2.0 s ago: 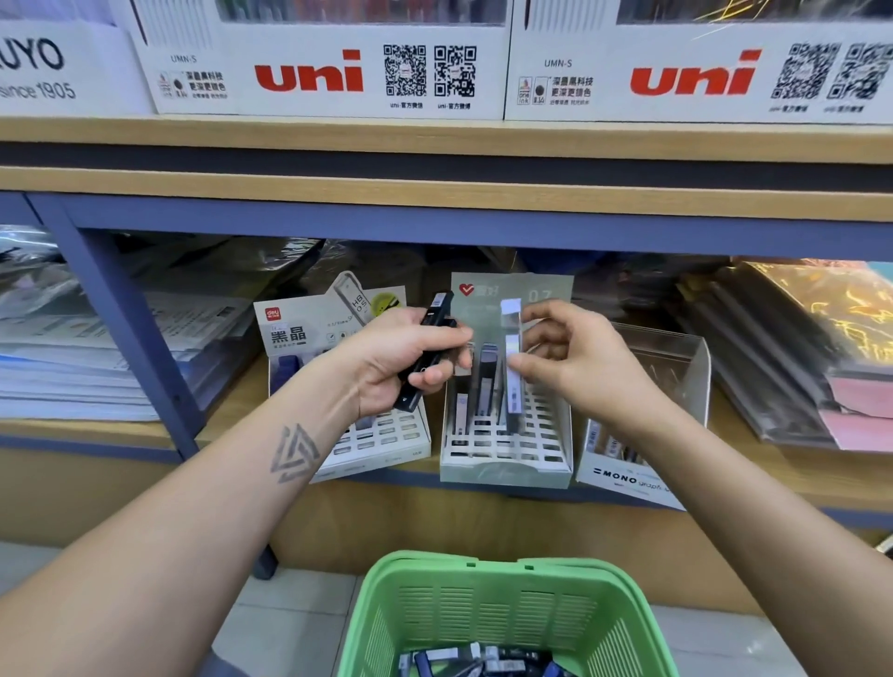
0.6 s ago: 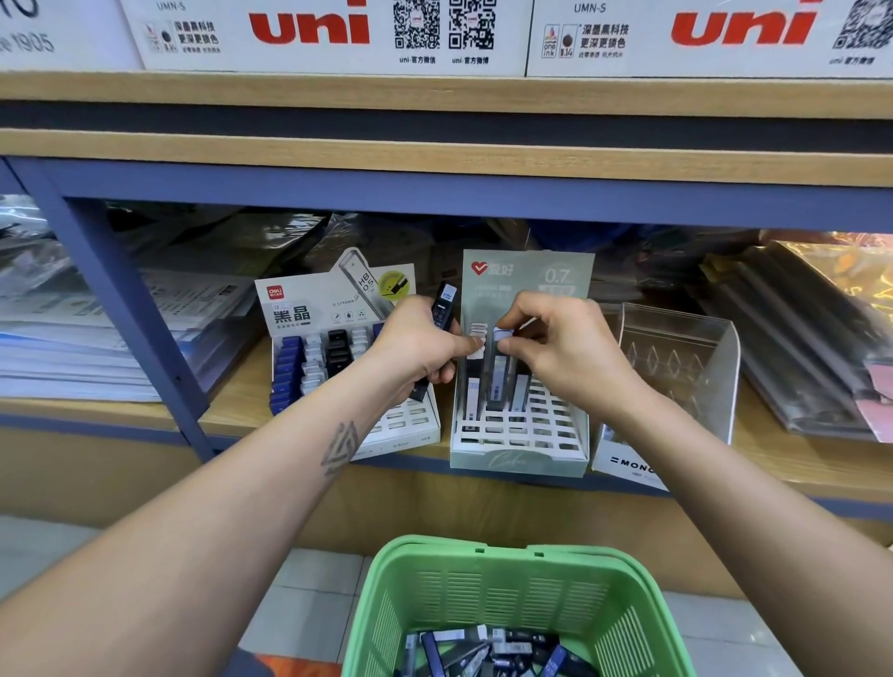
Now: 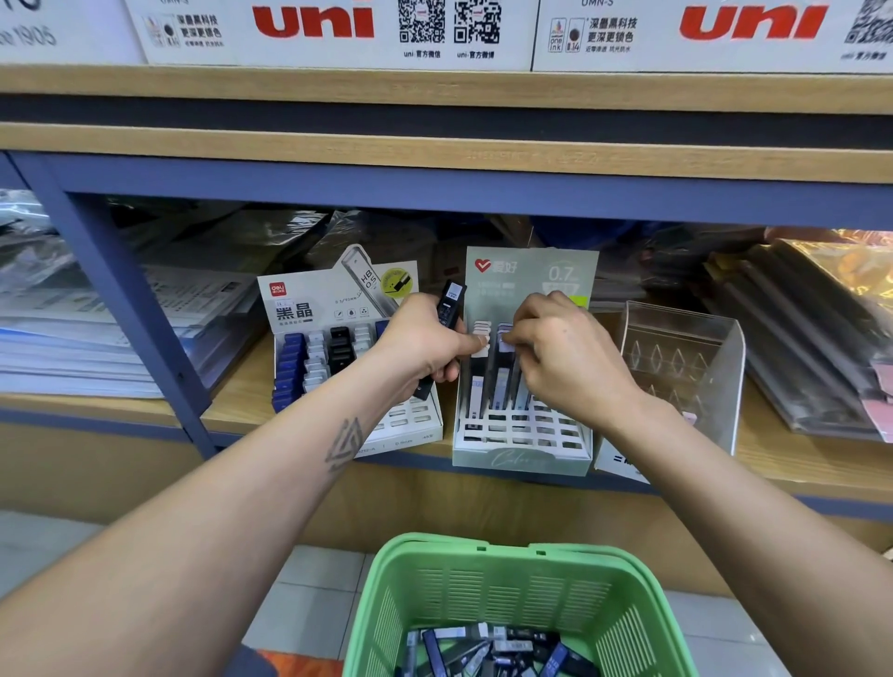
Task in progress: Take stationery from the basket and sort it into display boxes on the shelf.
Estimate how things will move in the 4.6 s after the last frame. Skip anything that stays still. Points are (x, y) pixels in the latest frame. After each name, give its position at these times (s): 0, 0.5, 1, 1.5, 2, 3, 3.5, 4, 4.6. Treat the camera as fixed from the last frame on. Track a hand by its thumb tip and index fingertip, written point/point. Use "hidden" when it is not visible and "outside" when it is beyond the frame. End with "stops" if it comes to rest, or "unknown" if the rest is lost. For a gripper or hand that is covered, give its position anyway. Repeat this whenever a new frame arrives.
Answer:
black HB lead refill case: (446, 315) (451, 310) (475, 351) (444, 344) (379, 351) (329, 386) stops
black HB lead refill case: (426, 381) (424, 377) (398, 385) (369, 367) (299, 354) (298, 354) (316, 355) (342, 338) (365, 381)
left hand: (480, 343)/(461, 333) (469, 341)/(471, 331) (451, 367)/(459, 363) (414, 380)/(415, 349) (292, 327)/(307, 325) (285, 338)/(300, 337) (304, 345)/(319, 341) (305, 345)/(310, 338) (317, 367)/(322, 347)
right hand: (525, 344)/(508, 341) (503, 311)/(491, 282) (509, 328)/(502, 313) (483, 332)/(476, 310) (392, 321)/(384, 304) (340, 364)/(332, 358) (354, 343)/(339, 334) (376, 337)/(366, 327) (352, 367)/(343, 348)

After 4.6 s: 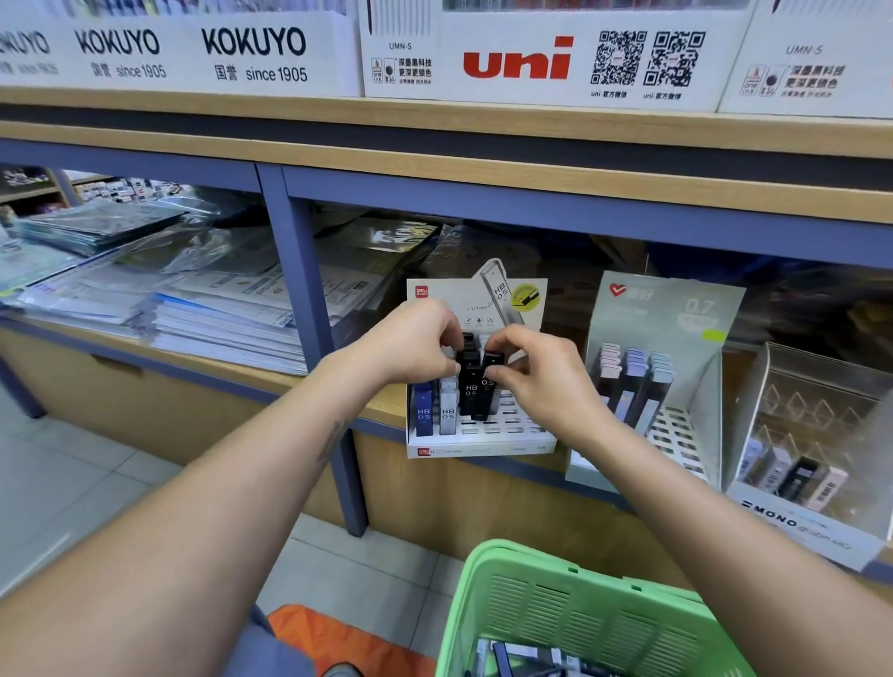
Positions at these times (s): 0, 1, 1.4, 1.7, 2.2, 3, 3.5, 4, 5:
black HB lead refill case: (486, 387) (470, 393) (460, 399) stops
pile of loose lead refill cases: (537, 662) (537, 662) (537, 662) (537, 662) (537, 662) outside outside outside outside
left hand: (457, 367)/(460, 349) (450, 379)/(441, 381) (477, 362)/(475, 361) (550, 465)/(552, 466) outside outside/(516, 671) outside outside outside
right hand: (488, 372)/(483, 353) (479, 375)/(471, 366) (513, 382)/(502, 376) (578, 503)/(559, 496) outside outside/(608, 672) outside outside outside

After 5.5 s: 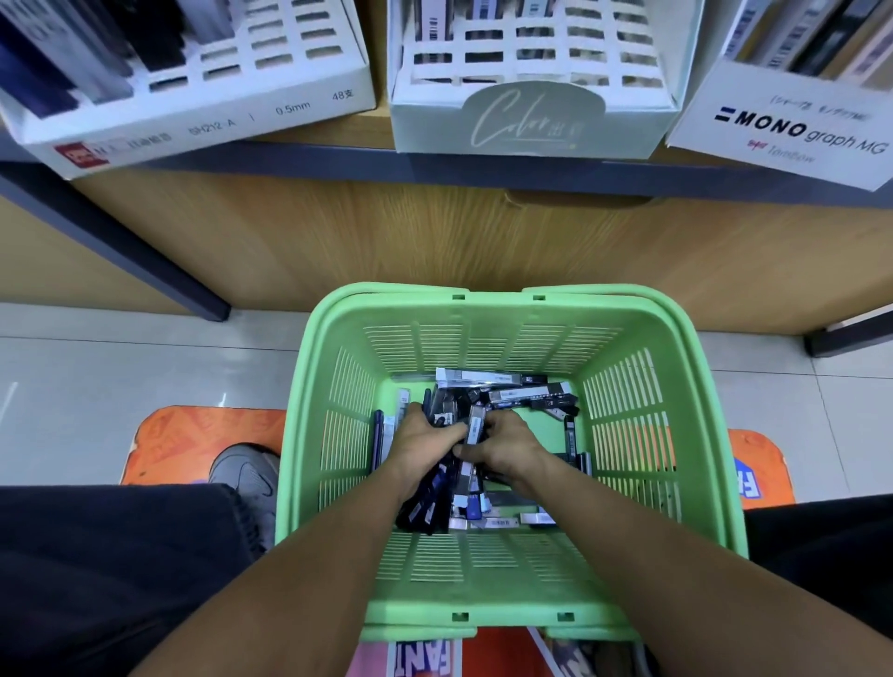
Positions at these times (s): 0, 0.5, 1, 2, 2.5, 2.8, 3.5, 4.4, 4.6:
bunch of lead refill cases: (446, 454) (444, 454) (448, 450) (443, 423) (441, 435) (430, 402) (430, 70) outside outside
black HB lead refill case: hidden hidden hidden hidden hidden hidden (317, 203) outside outside
left hand: (464, 426)/(422, 411) (484, 444)/(450, 423) (473, 430)/(441, 405) (480, 419)/(437, 406) (480, 447)/(466, 416) (459, 436)/(470, 397) (529, 134)/(544, 104) outside outside
right hand: (455, 460)/(465, 429) (468, 471)/(478, 427) (498, 441)/(492, 426) (485, 480)/(459, 452) (491, 445)/(459, 418) (510, 413)/(474, 382) outside outside outside

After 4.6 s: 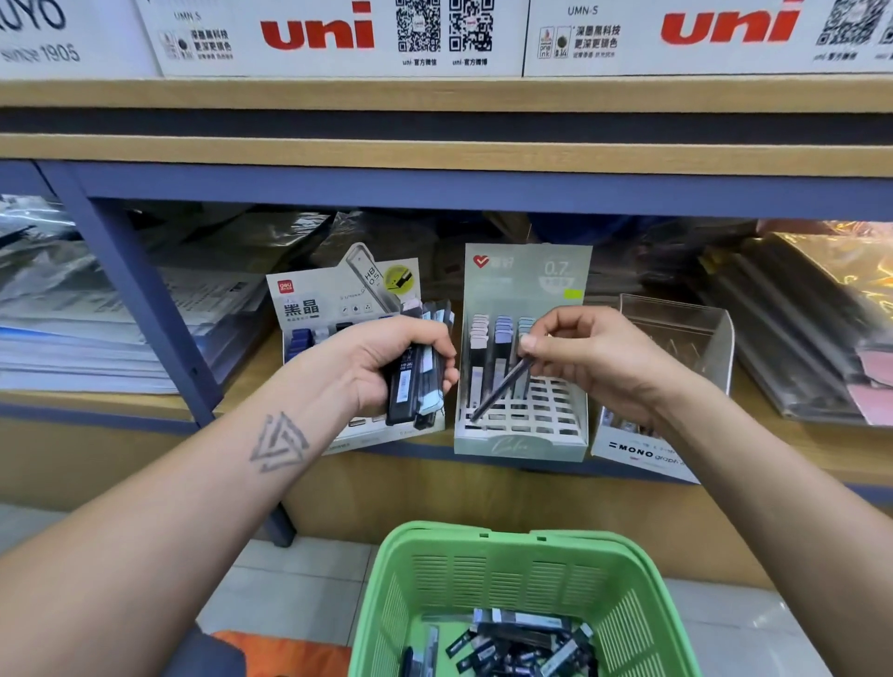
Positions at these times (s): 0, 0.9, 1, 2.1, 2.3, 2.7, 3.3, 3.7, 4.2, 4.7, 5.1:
bunch of lead refill cases: (420, 368) (416, 377) (416, 377) (416, 373) (427, 367) (439, 360) (442, 343) (442, 336) (462, 339) (475, 336) (470, 335)
pink-capped lead refill case: (502, 387) (485, 379) (482, 380) (473, 382) (474, 382) (474, 382) (476, 382) (476, 382) hidden hidden hidden
mint-capped lead refill case: hidden hidden hidden hidden hidden (459, 342) (509, 288) (539, 305) (534, 362) (526, 374) (525, 377)
black HB lead refill case: (403, 384) (409, 388) (409, 389) (410, 393) (426, 387) (447, 386) (440, 373) (443, 363) (461, 371) stops
left hand: (450, 364)/(445, 358) (448, 372)/(443, 364) (448, 374)/(443, 365) (448, 368)/(443, 362) (458, 359)/(451, 354) (488, 334)/(481, 339) (481, 331)/(479, 326) (482, 322)/(472, 311) (504, 331)/(491, 321) (516, 333)/(503, 317) (512, 331)/(500, 314)
right hand: (524, 348)/(527, 345) (489, 349)/(487, 335) (486, 348)/(481, 335) (478, 340)/(473, 335) (449, 371)/(468, 372) (489, 365)/(484, 361) (558, 312)/(550, 303) (590, 298)/(592, 288) (540, 332)/(548, 321) (537, 344)/(529, 333) (532, 345)/(524, 339)

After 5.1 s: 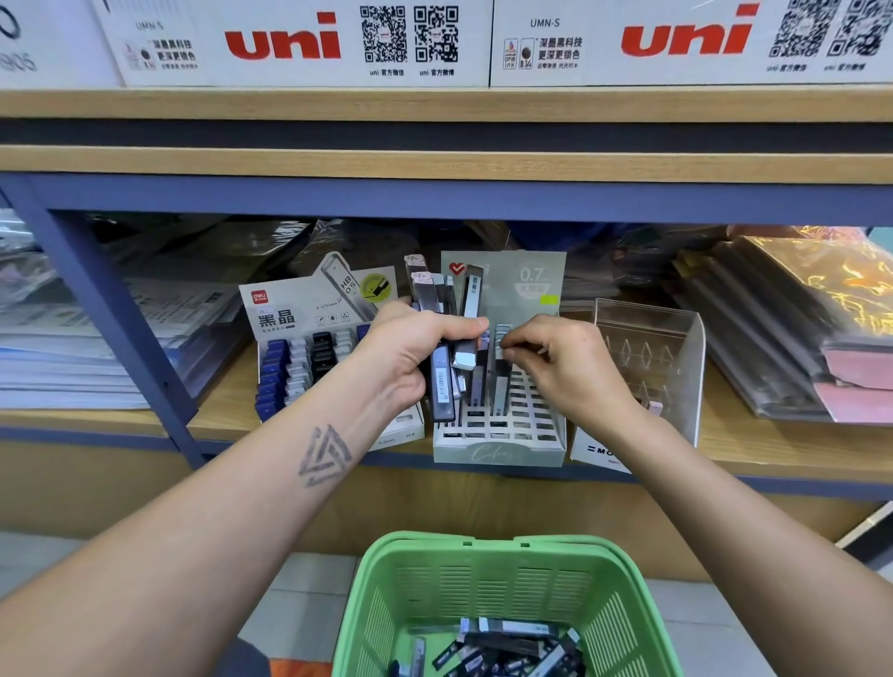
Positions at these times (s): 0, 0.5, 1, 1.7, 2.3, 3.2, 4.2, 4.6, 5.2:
bunch of lead refill cases: (445, 342) (442, 342) (465, 361) (424, 340) (439, 353) (442, 357) (452, 354) (454, 350) (402, 341)
mint-capped lead refill case: (469, 317) (467, 318) (504, 346) (501, 341) (529, 365) (506, 386) hidden hidden hidden
black HB lead refill case: (442, 382) (438, 385) (455, 417) (437, 383) (444, 395) (443, 400) (470, 395) (506, 350) (483, 382)
pink-capped lead refill case: hidden hidden hidden hidden hidden hidden hidden (459, 357) (405, 344)
left hand: (486, 337)/(475, 321) (484, 337)/(473, 322) (521, 362)/(508, 333) (466, 332)/(451, 325) (476, 350)/(465, 346) (479, 357)/(469, 349) (504, 322)/(482, 333) (506, 318)/(485, 329) (440, 331)/(427, 329)
right hand: (508, 350)/(501, 345) (510, 350)/(502, 346) (514, 328)/(510, 341) (522, 348)/(516, 339) (548, 332)/(537, 307) (512, 361)/(503, 336) (464, 390)/(490, 366) (495, 360)/(498, 353) (472, 343)/(474, 325)

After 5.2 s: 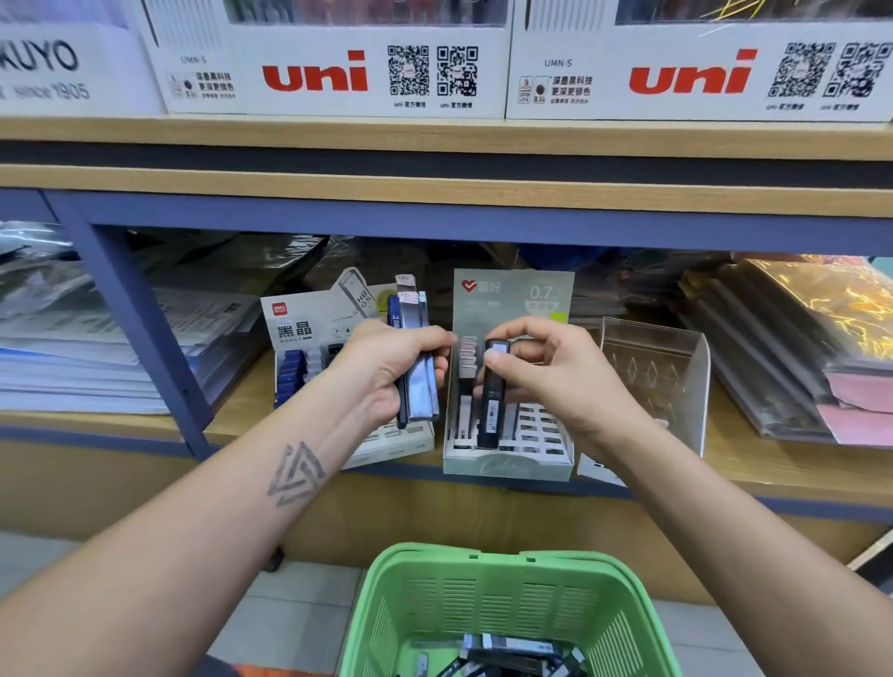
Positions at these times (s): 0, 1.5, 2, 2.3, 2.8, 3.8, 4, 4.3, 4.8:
bunch of lead refill cases: (414, 355) (271, 362) (318, 366) (396, 372) (450, 376) (399, 355) stops
black HB lead refill case: (493, 395) (324, 412) (327, 397) (329, 388) (332, 372) hidden hidden hidden hidden
pink-capped lead refill case: (417, 357) (275, 364) (320, 371) (397, 376) (470, 384) (463, 404) (465, 406) (460, 413) (464, 414)
left hand: (450, 345)/(439, 343) (318, 346)/(307, 345) (372, 366)/(357, 353) (442, 373)/(430, 358) (506, 361)/(500, 364) (439, 320)/(423, 335) (439, 321)/(425, 337) (442, 322)/(427, 337) (447, 321)/(432, 337)
right hand: (482, 358)/(484, 341) (334, 391)/(334, 386) (360, 317)/(364, 324) (389, 310)/(422, 320) (485, 331)/(484, 332) (473, 363)/(475, 357) (472, 372)/(473, 367) (463, 385)/(460, 381) (477, 361)/(468, 359)

